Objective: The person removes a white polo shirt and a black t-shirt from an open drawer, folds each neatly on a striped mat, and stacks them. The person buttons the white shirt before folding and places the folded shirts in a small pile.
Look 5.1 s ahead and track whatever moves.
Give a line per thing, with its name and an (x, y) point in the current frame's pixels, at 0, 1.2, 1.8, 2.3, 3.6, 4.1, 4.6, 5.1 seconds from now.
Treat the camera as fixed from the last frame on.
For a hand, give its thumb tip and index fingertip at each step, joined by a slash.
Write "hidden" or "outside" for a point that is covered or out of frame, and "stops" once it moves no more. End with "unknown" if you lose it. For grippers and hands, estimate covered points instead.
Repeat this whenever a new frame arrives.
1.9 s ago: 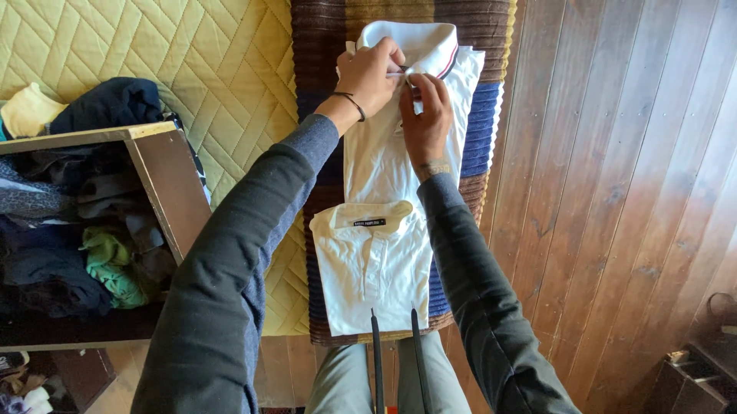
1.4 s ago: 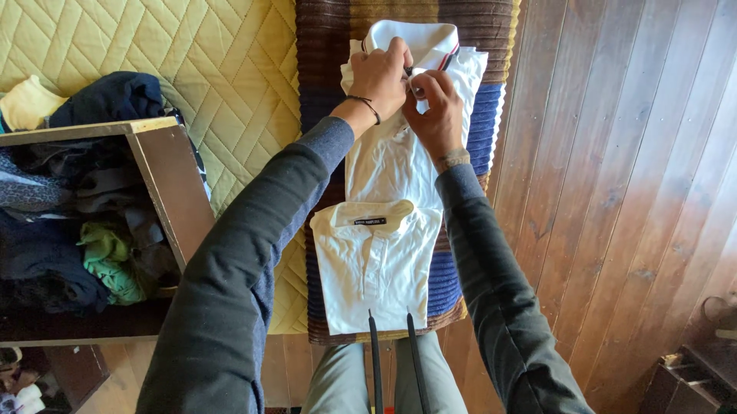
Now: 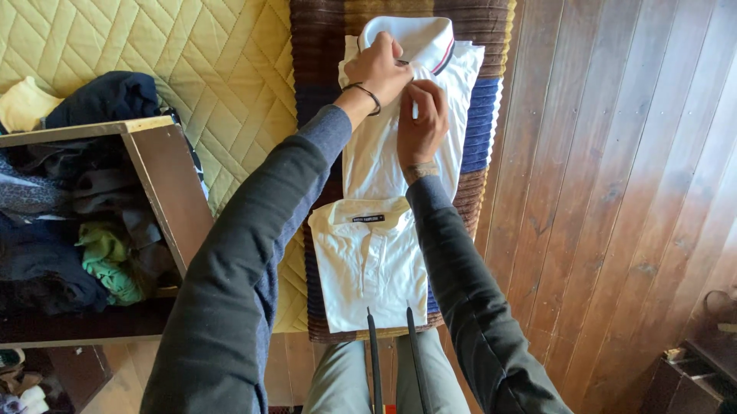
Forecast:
cream shirt with black label: (370, 265) (370, 265) (370, 265) (370, 265) (400, 143) (398, 148) (405, 144) (405, 152)
left hand: (405, 65)/(395, 54) (343, 47)/(327, 36) (335, 110)/(316, 96) (321, 208)/(311, 199) (334, 219)/(333, 210) (336, 217)/(330, 213) (368, 139)/(368, 103) (371, 221)/(367, 200)
right hand: (405, 93)/(407, 91) (457, 76)/(473, 73) (464, 121)/(475, 118) (454, 218)/(456, 219) (465, 231)/(462, 229) (440, 231)/(444, 231) (436, 126)/(459, 93) (417, 207)/(438, 178)

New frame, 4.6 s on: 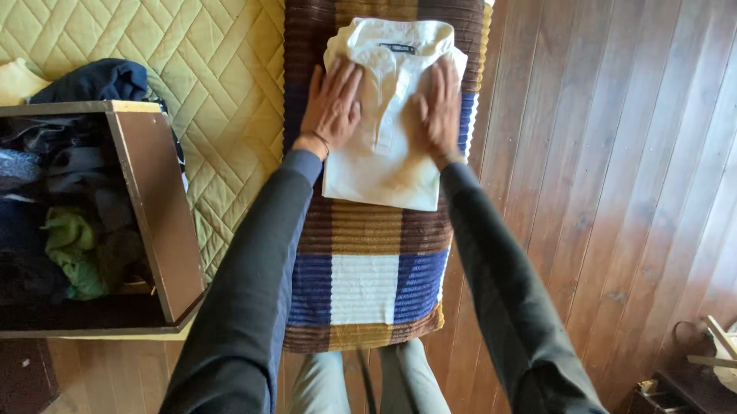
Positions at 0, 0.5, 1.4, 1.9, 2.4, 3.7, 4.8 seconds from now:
cream shirt with black label: (389, 115) (374, 118) stops
black t-shirt: (23, 265) (23, 265) (23, 265) (23, 265) (64, 280) outside outside
left hand: (355, 102)/(357, 64) (354, 184)/(351, 158) (288, 321)/(296, 316) (77, 320)/(78, 313) (50, 289)/(64, 270) outside/(168, 405) outside
right hand: (419, 94)/(439, 63) (399, 172)/(420, 144) (295, 291)/(292, 273) (0, 290)/(4, 272) outside outside outside

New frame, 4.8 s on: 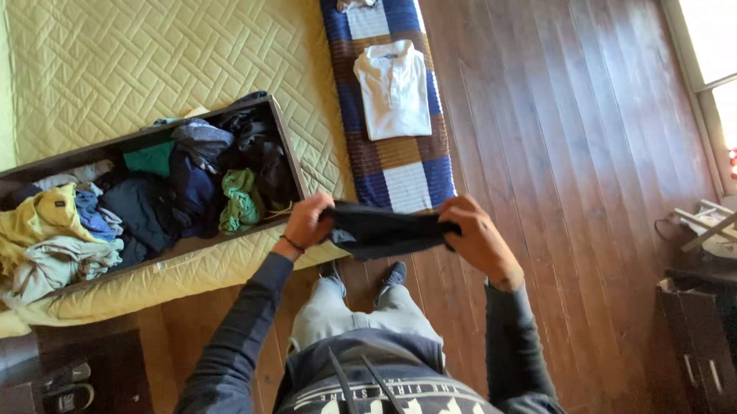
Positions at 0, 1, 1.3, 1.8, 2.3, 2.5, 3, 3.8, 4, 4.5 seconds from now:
black t-shirt: (389, 230) (416, 203) (388, 204) (401, 216) (385, 210) (385, 205) (407, 209) (408, 203) (398, 196) (373, 193)
left hand: (334, 218)/(335, 207) (303, 174)/(313, 163) (302, 144)/(293, 133) (408, 216)/(397, 209) (376, 182)/(375, 175) (377, 166)/(371, 168) (424, 174)/(412, 177) (436, 157)/(436, 155) (407, 160)/(411, 161) (318, 185)/(322, 182)
right hand: (446, 238)/(439, 223) (519, 197)/(519, 199) (446, 280)/(436, 266) (428, 202)/(413, 193) (412, 199)/(410, 204) (414, 199)/(415, 210) (425, 185)/(427, 187) (396, 208)/(388, 200) (396, 203)/(389, 193) (411, 181)/(412, 172)

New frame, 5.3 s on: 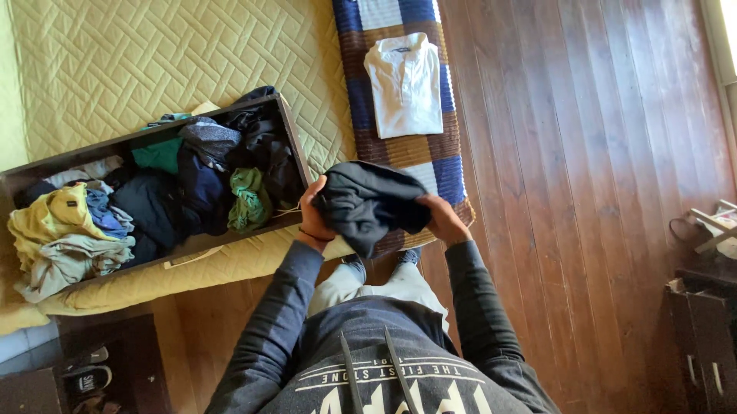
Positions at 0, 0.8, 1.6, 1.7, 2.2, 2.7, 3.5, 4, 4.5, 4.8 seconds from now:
black t-shirt: (368, 204) (378, 202) (400, 216) (404, 211) (413, 214) (398, 206) (352, 197) (377, 213) (379, 199) (388, 209)
left hand: (321, 179)/(341, 175) (329, 185)/(339, 182) (346, 201)/(356, 194) (354, 218)/(355, 204) (354, 233)/(351, 234) (331, 195)/(334, 180) (290, 166)/(301, 157) (362, 198)/(356, 185) (330, 211)/(336, 188) (403, 222)/(397, 186)
right hand: (415, 195)/(413, 194) (424, 198)/(423, 195) (446, 210)/(443, 204) (455, 192)/(449, 190) (467, 192)/(463, 189) (460, 198)/(460, 200) (404, 214)/(404, 215) (422, 198)/(404, 189) (436, 203)/(435, 205) (419, 227)/(420, 213)

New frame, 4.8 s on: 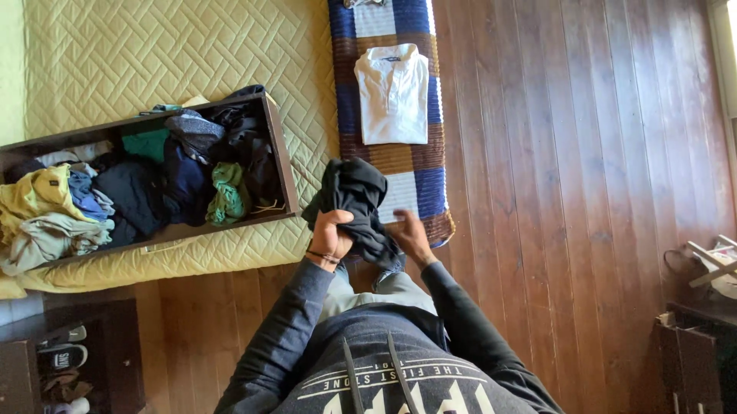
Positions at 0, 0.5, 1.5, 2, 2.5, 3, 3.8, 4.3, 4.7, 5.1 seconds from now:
black t-shirt: (355, 207) (374, 216) (356, 205) (338, 193) (346, 194) (370, 215) (369, 207) (326, 197) (364, 206) (350, 206)
left hand: (360, 218)/(358, 183) (378, 231)/(370, 200) (345, 207)/(351, 198) (315, 188)/(326, 184) (329, 212)/(333, 173) (384, 217)/(372, 201) (403, 226)/(382, 171) (248, 190)/(208, 179) (246, 212)/(228, 212) (329, 194)/(331, 180)
right hand: (390, 228)/(392, 214) (390, 210)/(392, 202) (363, 230)/(367, 218) (341, 220)/(352, 201) (368, 180)/(364, 177) (379, 200)/(378, 197) (368, 238)/(361, 214) (447, 178)/(439, 184) (420, 184)/(421, 183) (334, 236)/(338, 237)

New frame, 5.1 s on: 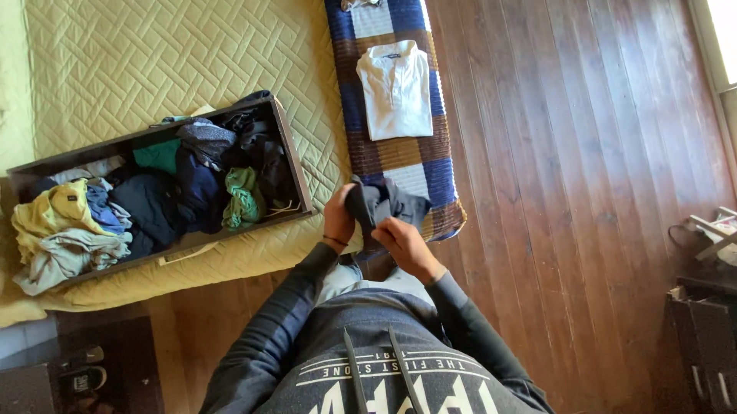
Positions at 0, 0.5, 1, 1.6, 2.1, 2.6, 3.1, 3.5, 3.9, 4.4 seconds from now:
black t-shirt: (382, 207) (343, 197) (362, 215) (382, 209) (435, 190) (445, 194) (393, 210) (408, 221) (401, 196) (415, 193)
left hand: (357, 199)/(359, 185) (357, 202)/(351, 190) (331, 195)/(335, 192) (354, 213)/(360, 207) (366, 220)/(371, 207) (386, 213)/(392, 205) (419, 220)/(422, 210) (383, 208)/(389, 187) (341, 206)/(333, 182) (357, 203)/(343, 228)
right hand: (374, 236)/(377, 237) (366, 210)/(362, 205) (377, 250)/(373, 254) (409, 219)/(406, 216) (505, 154)/(508, 125) (553, 143)/(567, 140) (416, 221)/(408, 208) (454, 222)/(444, 202) (474, 186)/(477, 172) (488, 169)/(485, 163)

